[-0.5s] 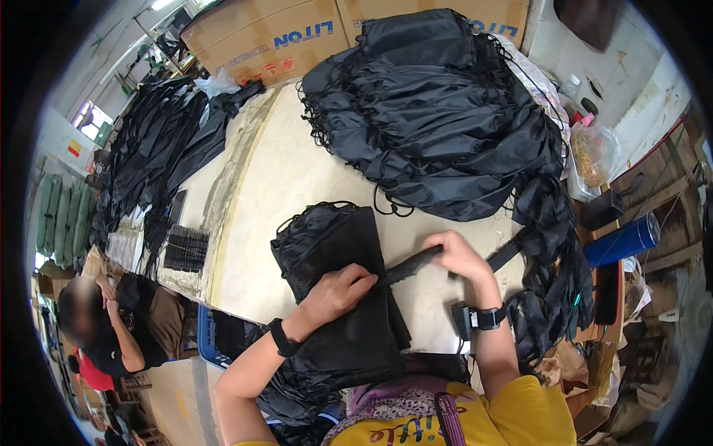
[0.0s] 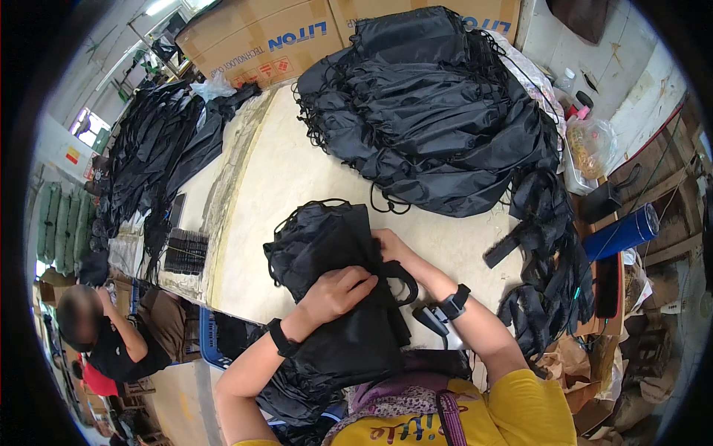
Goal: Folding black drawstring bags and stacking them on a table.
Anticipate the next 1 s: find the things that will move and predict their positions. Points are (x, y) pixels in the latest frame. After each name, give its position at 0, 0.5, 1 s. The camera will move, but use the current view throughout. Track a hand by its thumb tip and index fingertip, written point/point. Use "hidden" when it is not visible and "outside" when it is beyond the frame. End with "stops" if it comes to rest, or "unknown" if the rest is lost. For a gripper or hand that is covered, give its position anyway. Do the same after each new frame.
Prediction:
black fabric strip: (401, 279) (396, 284) (387, 277)
left hand: (357, 293)/(375, 279) (353, 295)/(372, 279) (323, 300)/(331, 288)
right hand: (371, 257)/(357, 244) (398, 281)/(386, 270) (403, 281)/(406, 276)

